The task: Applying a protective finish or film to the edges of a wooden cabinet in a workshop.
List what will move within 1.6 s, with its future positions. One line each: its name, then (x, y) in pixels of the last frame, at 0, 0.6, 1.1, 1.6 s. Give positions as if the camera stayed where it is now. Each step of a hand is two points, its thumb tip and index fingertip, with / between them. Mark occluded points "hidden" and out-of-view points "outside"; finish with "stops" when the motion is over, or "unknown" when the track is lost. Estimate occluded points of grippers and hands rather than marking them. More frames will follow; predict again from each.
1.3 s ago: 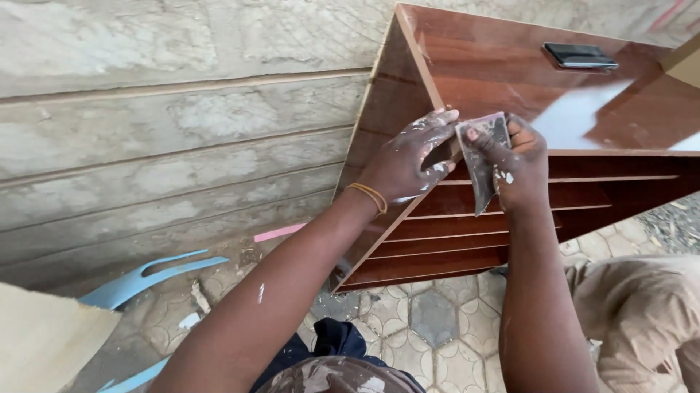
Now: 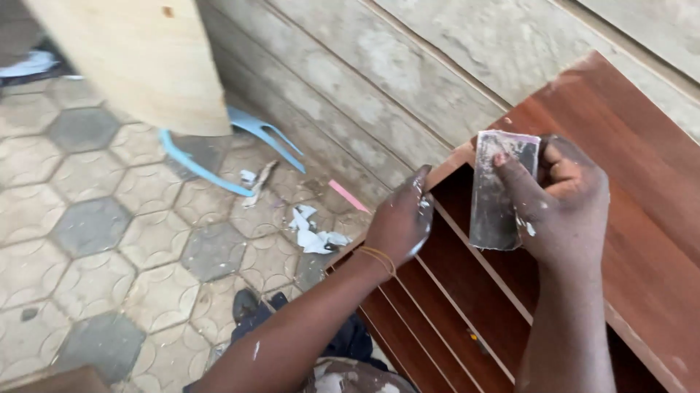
worn gray sandpaper piece: (500, 190) (465, 212) (446, 198) (452, 189)
left hand: (428, 200)/(429, 167) (483, 251)/(444, 193) (457, 218)/(447, 185) (457, 207)/(455, 177)
right hand: (504, 159)/(519, 182) (467, 204)/(495, 216) (485, 106)/(491, 109) (472, 113)/(466, 124)

